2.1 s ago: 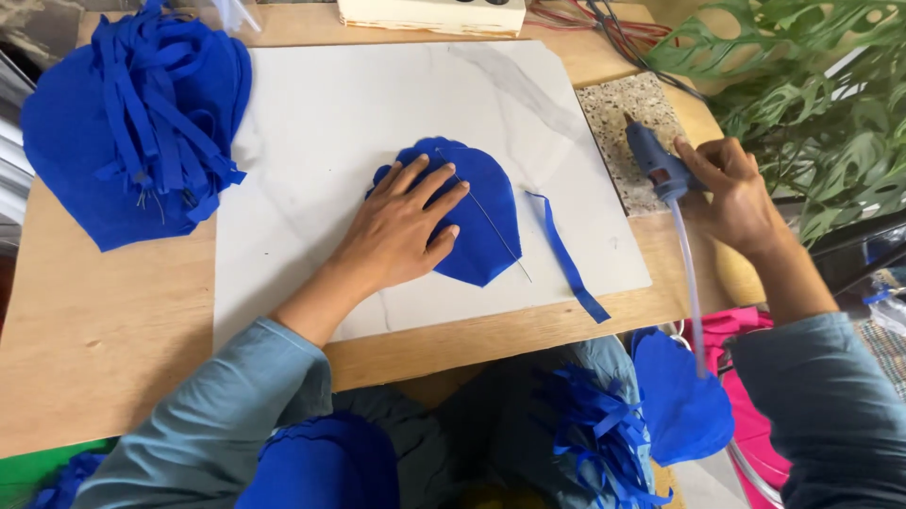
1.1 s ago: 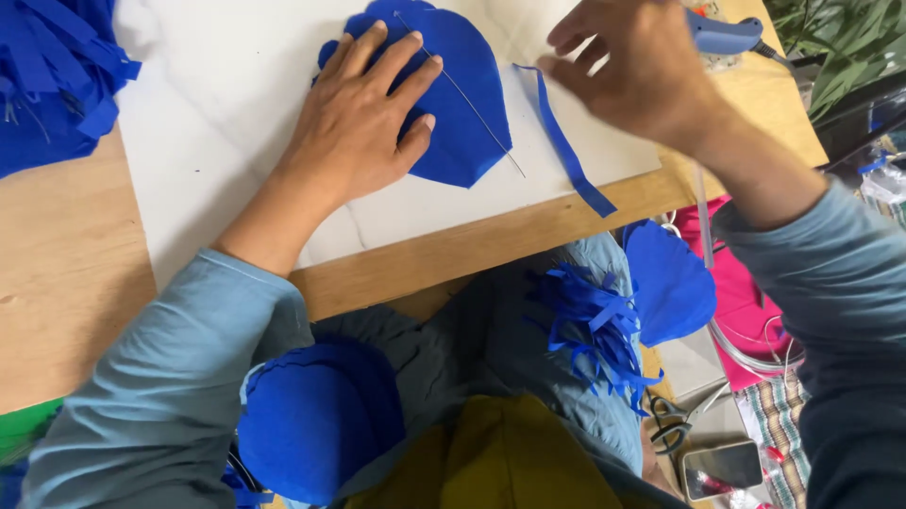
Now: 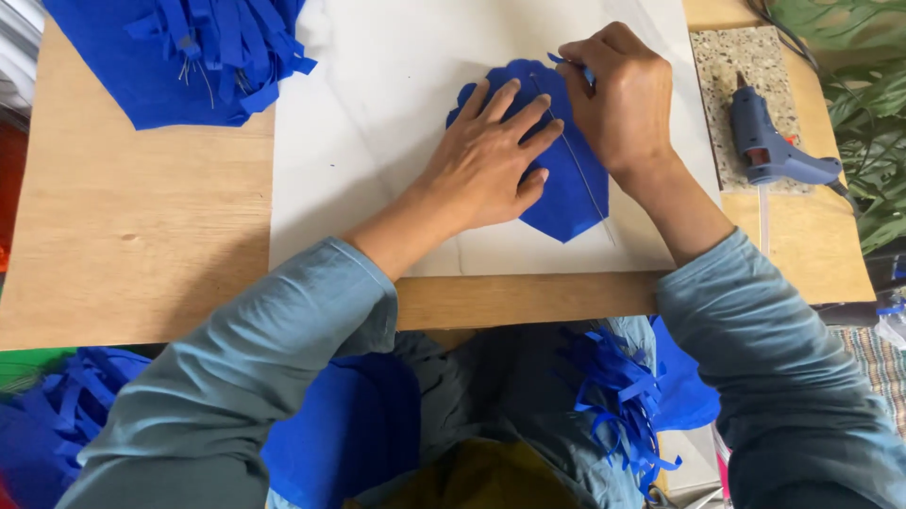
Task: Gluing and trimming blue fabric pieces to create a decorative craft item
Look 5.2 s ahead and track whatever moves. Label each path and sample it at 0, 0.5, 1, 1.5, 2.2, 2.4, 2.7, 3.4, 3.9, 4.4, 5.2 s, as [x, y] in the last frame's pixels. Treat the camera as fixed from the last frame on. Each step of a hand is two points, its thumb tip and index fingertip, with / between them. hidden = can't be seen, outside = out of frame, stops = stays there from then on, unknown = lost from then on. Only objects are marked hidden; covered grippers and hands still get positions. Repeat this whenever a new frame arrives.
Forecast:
narrow blue fabric strip: [578, 71] [541, 78] [542, 90] [554, 91] [572, 92] [577, 97] hidden hidden hidden hidden hidden
left hand: [542, 170]/[554, 125] [543, 168]/[553, 121] [544, 165]/[551, 121] [544, 164]/[550, 118] [542, 163]/[554, 115] [537, 167]/[553, 121] [538, 172]/[544, 126] [537, 173]/[544, 122] [537, 170]/[544, 98] [536, 170]/[546, 103] [531, 165]/[545, 110]
right hand: [572, 66]/[565, 55] [547, 65]/[545, 68] [547, 71]/[542, 71] [550, 78]/[536, 72] [573, 107]/[553, 40] [568, 113]/[559, 80] [571, 122]/[556, 107] [584, 127]/[560, 114] [593, 153]/[579, 140] [591, 182]/[577, 170] [623, 220]/[601, 207]

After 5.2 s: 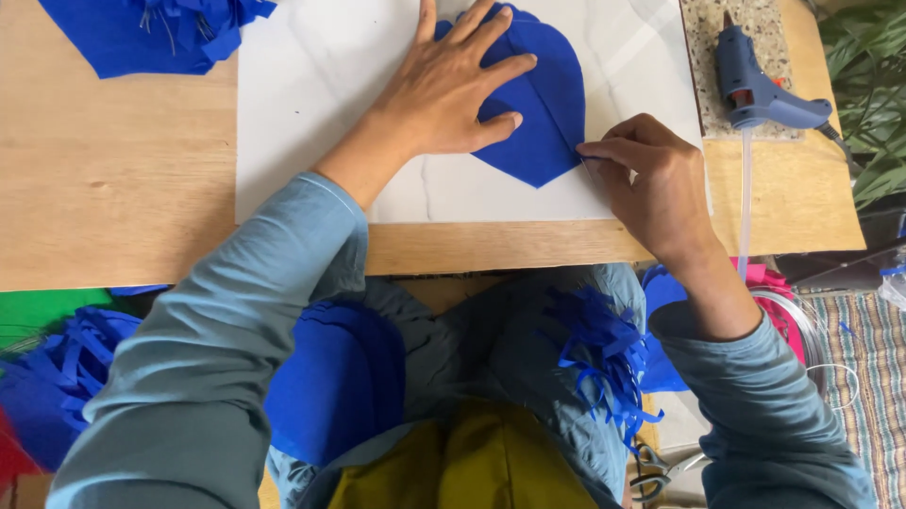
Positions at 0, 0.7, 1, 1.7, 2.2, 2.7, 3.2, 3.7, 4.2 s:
blue hot glue gun: [749, 88] [749, 88] [749, 88] [744, 95] outside outside [650, 27] [607, 22] [606, 22]
narrow blue fabric strip: hidden [558, 112] [554, 93] [537, 103] outside outside outside outside outside
left hand: [514, 116]/[527, 59] [526, 103]/[517, 62] [538, 49]/[519, 54] [527, 84]/[539, 88] outside outside outside outside outside
right hand: [603, 164]/[581, 150] [562, 118]/[554, 94] [773, 119]/[782, 54] [781, 136]/[786, 75] outside [888, 153]/[887, 132] [625, 53]/[629, 77] [577, 52]/[608, 96] [572, 57]/[610, 95]

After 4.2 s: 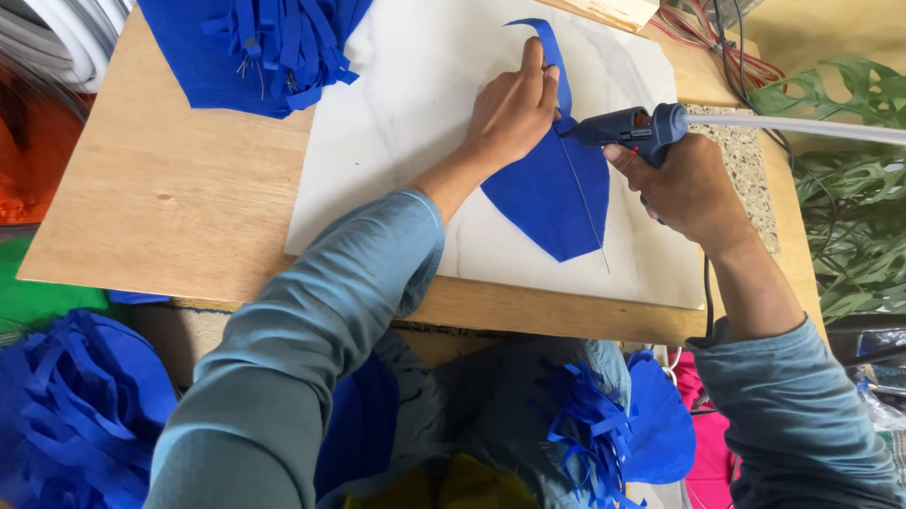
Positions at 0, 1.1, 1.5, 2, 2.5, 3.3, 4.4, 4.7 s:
blue hot glue gun: [638, 131] [634, 128] [632, 128] [634, 130] [661, 135] [666, 142] [671, 149] [658, 145]
narrow blue fabric strip: [556, 62] [555, 63] [557, 62] [559, 62] [559, 61] [575, 69] [589, 80] [590, 78]
left hand: [552, 72]/[541, 59] [551, 71]/[541, 58] [552, 71]/[542, 59] [552, 69]/[544, 60] [554, 73]/[544, 58] [565, 86]/[559, 55] [570, 97]/[571, 76] [569, 95]/[572, 73]
right hand: [611, 153]/[637, 188] [610, 152]/[634, 177] [610, 152]/[632, 174] [612, 156]/[635, 172] [646, 150]/[648, 166] [643, 155]/[651, 185] [642, 163]/[649, 194] [631, 160]/[642, 194]

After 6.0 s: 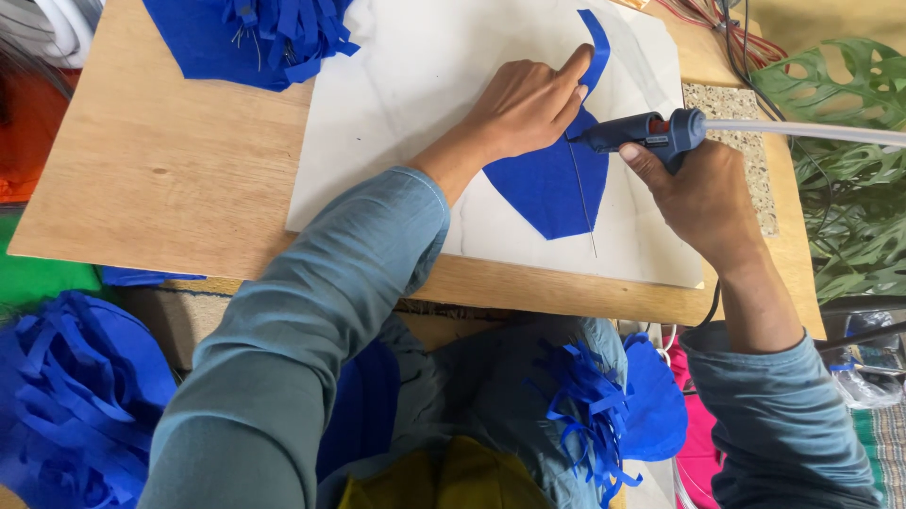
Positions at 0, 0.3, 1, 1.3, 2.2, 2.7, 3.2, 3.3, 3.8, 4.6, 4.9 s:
blue hot glue gun: [655, 134] [657, 133] [657, 134] [660, 133] [659, 132] [659, 137] [676, 144] [680, 146] [744, 178] [740, 173] [770, 178]
narrow blue fabric strip: [599, 64] [597, 64] [599, 61] [599, 62] [600, 59] [603, 59] [601, 80] [598, 81] [602, 78] [607, 103] [605, 98]
left hand: [574, 81]/[580, 55] [575, 82]/[579, 55] [576, 80]/[579, 55] [577, 80]/[580, 53] [578, 78]/[582, 50] [580, 79]/[584, 51] [574, 96]/[587, 81] [576, 100]/[581, 88] [593, 95]/[602, 73] [589, 91]/[600, 87] [590, 88]/[597, 84]
right hand: [626, 151]/[656, 167] [625, 152]/[653, 161] [627, 152]/[654, 161] [627, 153]/[651, 157] [630, 152]/[653, 160] [633, 154]/[656, 165] [654, 154]/[660, 177] [657, 156]/[661, 180] [728, 186]/[721, 202] [719, 182]/[713, 202] [745, 189]/[741, 196]

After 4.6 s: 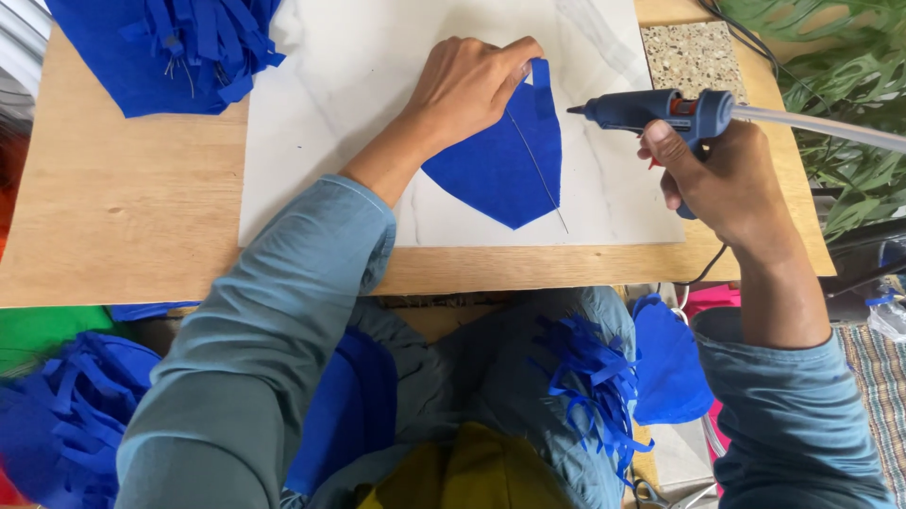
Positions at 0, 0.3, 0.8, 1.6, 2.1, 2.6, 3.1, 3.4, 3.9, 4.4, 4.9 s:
blue hot glue gun: [672, 116] [707, 116] [602, 120] [551, 105] [547, 106] [544, 105] [541, 106] [542, 106] [566, 121] [693, 139] [699, 140]
right hand: [652, 129]/[654, 150] [682, 131]/[683, 138] [599, 133]/[612, 152] [567, 115]/[612, 147] [563, 116]/[602, 131] [562, 116]/[604, 136] [559, 116]/[596, 126] [562, 118]/[594, 123] [602, 142]/[610, 133] [710, 174]/[725, 127] [746, 169]/[771, 98]

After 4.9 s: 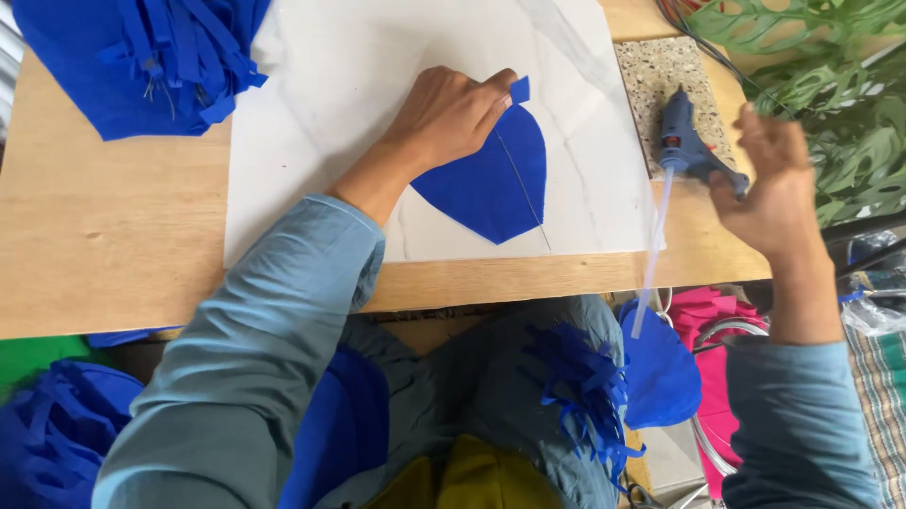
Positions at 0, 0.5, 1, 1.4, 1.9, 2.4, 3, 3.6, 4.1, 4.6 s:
narrow blue fabric strip: [517, 93] [495, 121] [512, 108] [511, 114] [519, 139] [512, 155] [530, 167] [521, 175] [524, 170] [515, 193]
blue fabric petal with wire: [484, 171] [484, 171] [484, 171] [484, 171] [484, 171] [484, 171] [484, 171] [484, 171] [471, 159] [471, 159]
left hand: [501, 90]/[507, 78] [487, 123]/[497, 118] [482, 109]/[499, 91] [483, 151]/[480, 106] [483, 152]/[477, 111] [480, 155]/[484, 125] [476, 151]/[486, 102] [482, 156]/[486, 124] [491, 180]/[507, 161] [497, 201]/[511, 183]
right hand: [718, 171]/[736, 105] [525, 123]/[521, 112] [513, 135]/[514, 119] [512, 119]/[513, 118] [503, 148]/[500, 139] [513, 161]/[502, 149] [526, 183]/[519, 164] [526, 194]/[519, 186] [525, 184]/[527, 169] [534, 228]/[525, 216]

